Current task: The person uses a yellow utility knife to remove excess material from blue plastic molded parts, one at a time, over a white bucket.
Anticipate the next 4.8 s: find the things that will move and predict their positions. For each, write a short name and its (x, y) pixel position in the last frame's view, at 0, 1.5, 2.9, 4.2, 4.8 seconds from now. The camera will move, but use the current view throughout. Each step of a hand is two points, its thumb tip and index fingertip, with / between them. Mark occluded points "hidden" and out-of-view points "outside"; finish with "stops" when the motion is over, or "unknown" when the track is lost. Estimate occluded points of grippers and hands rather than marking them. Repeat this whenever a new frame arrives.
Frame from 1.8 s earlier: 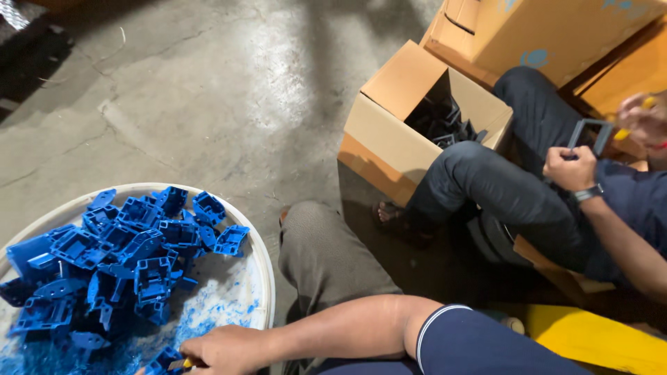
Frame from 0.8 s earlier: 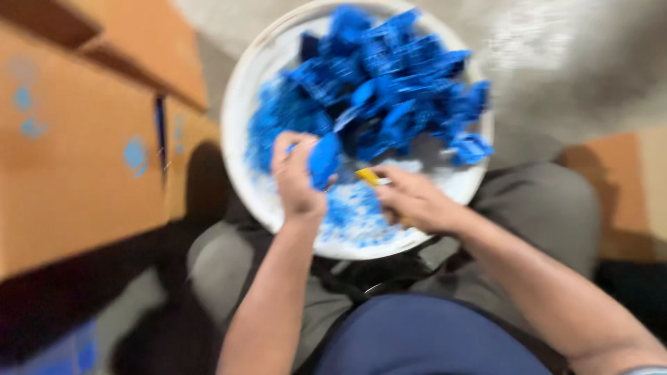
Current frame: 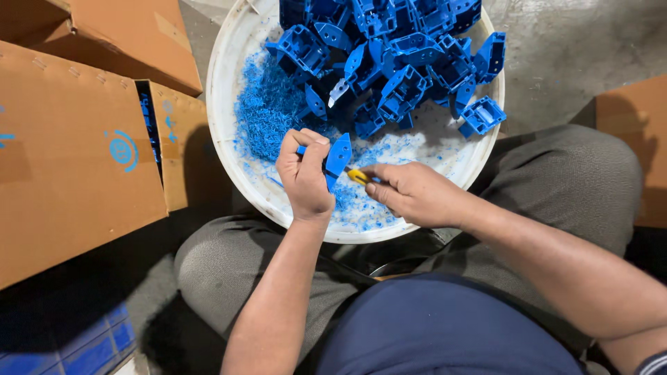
yellow utility knife: (359, 177) (363, 181) (360, 179) (362, 185) (363, 190)
left hand: (322, 142)/(318, 152) (334, 136)/(329, 134) (330, 143)/(326, 151) (332, 147)/(327, 154) (336, 151)/(330, 156)
right hand: (369, 188)/(359, 175) (371, 196)/(359, 175) (367, 194)/(365, 184) (370, 198)/(369, 190) (371, 203)/(370, 192)

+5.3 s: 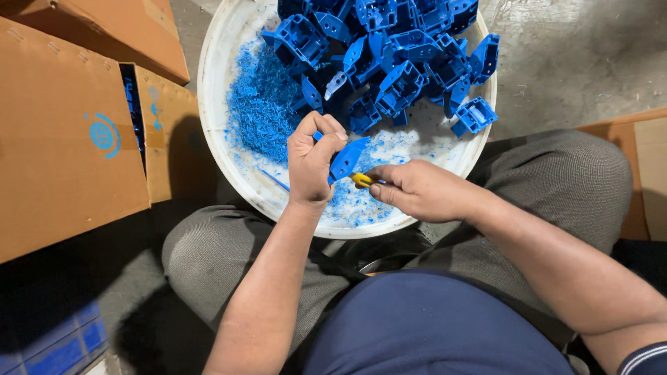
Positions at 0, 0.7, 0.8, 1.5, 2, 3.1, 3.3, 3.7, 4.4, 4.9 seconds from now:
blue plastic molded part: (346, 158) (341, 155) (341, 155) (356, 143) (353, 147) (358, 166) (360, 165) (358, 162) (358, 154) (358, 155)
yellow utility knife: (363, 180) (378, 180) (377, 179) (387, 144) (399, 130) (384, 174) (380, 173) (376, 173) (377, 162) (379, 155)
left hand: (340, 141)/(333, 144) (334, 137)/(327, 142) (335, 136)/(327, 141) (338, 125)/(341, 128) (372, 175)/(358, 132) (376, 198)/(372, 154) (379, 198)/(377, 154) (384, 192)/(375, 151) (394, 172)/(368, 143) (402, 163)/(365, 138)
right hand: (374, 189)/(373, 183) (388, 191)/(387, 190) (386, 190)/(389, 189) (382, 161)/(392, 166) (403, 142)/(394, 126) (390, 183)/(388, 166) (388, 183)/(389, 165) (387, 180)/(387, 166) (387, 173)/(384, 158) (390, 163)/(389, 156)

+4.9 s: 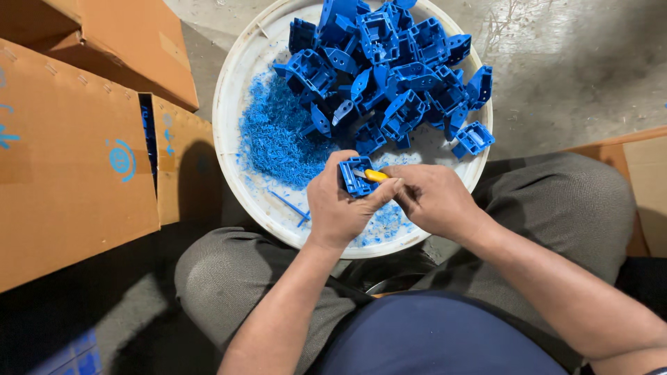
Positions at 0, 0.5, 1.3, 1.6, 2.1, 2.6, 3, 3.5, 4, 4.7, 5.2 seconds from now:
yellow utility knife: (376, 176) (390, 189) (385, 189) (383, 190) (380, 181) (384, 181) (382, 182) (381, 181) (380, 173) (378, 177) (374, 176)
left hand: (399, 184)/(364, 161) (390, 208)/(371, 167) (388, 213)/(371, 170) (384, 211)/(370, 171) (385, 197)/(364, 165) (377, 194)/(362, 160) (378, 196)/(364, 162) (378, 198)/(367, 165) (396, 184)/(365, 160) (399, 188)/(368, 159) (392, 183)/(367, 161)
right hand: (387, 184)/(386, 177) (398, 196)/(398, 187) (392, 199)/(393, 187) (390, 199)/(394, 189) (388, 189)/(394, 186) (391, 182)/(401, 189) (386, 185)/(403, 190) (388, 186)/(386, 180) (390, 182)/(381, 164) (388, 181)/(388, 181) (387, 180)/(388, 188)

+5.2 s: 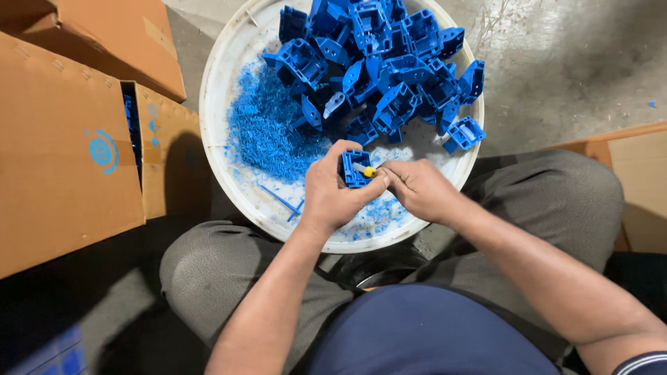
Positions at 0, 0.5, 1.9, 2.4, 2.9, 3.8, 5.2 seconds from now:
yellow utility knife: (369, 172) (380, 172) (377, 173) (376, 177) (374, 183) stops
right hand: (382, 176)/(383, 184) (385, 176)/(383, 166) (384, 178)/(383, 168) (381, 181)/(388, 178) (382, 189)/(388, 185) (383, 191)/(380, 176) (382, 196)/(385, 177)

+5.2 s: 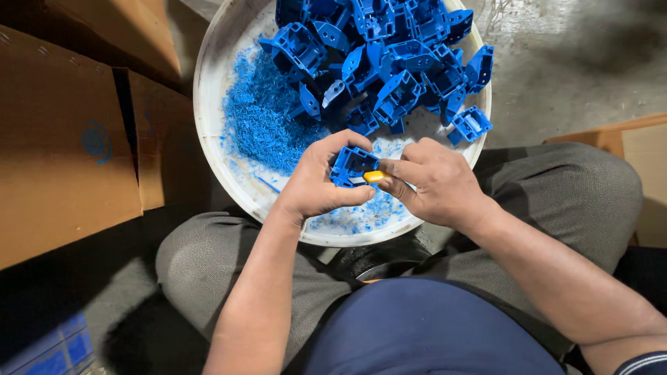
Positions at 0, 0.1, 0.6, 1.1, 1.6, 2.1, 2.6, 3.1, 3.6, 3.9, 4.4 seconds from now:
blue plastic molded part: (354, 168) (354, 167) (353, 168) (350, 165) (354, 170) (351, 169) (333, 170) (344, 216) (328, 239) (336, 226) (337, 225)
yellow utility knife: (373, 177) (373, 176) (373, 176) (378, 174) (372, 178) (373, 172) (398, 148) (405, 162) (399, 166) (380, 183) (391, 182)
left hand: (372, 196)/(368, 156) (372, 197)/(368, 157) (374, 192)/(365, 152) (374, 188)/(364, 149) (376, 195)/(368, 153) (382, 196)/(365, 154) (364, 200)/(339, 154) (356, 227)/(341, 200) (355, 256)/(311, 211) (365, 242)/(324, 200) (353, 236)/(330, 201)
right hand: (380, 187)/(383, 167) (378, 186)/(383, 165) (376, 187)/(380, 165) (385, 178)/(383, 171) (380, 184)/(390, 180) (380, 182)/(384, 176) (402, 158)/(391, 162) (412, 173)/(399, 172) (408, 175)/(390, 179) (391, 190)/(377, 196) (385, 198)/(378, 194)

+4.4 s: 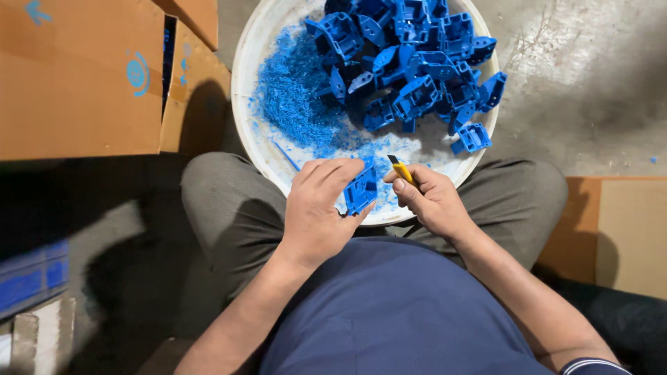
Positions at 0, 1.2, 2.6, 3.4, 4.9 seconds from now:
blue plastic molded part: (360, 189) (368, 196) (361, 195) (370, 190) (341, 190)
yellow utility knife: (402, 173) (386, 170) (393, 164) (395, 167) (380, 197)
left hand: (369, 203)/(360, 165) (363, 210)/(374, 175) (372, 211)/(360, 172) (377, 205)/(363, 183) (341, 196)/(332, 171)
right hand: (395, 185)/(388, 182) (369, 194)/(369, 178) (383, 183)/(379, 176) (389, 178)/(382, 180) (378, 198)/(379, 194)

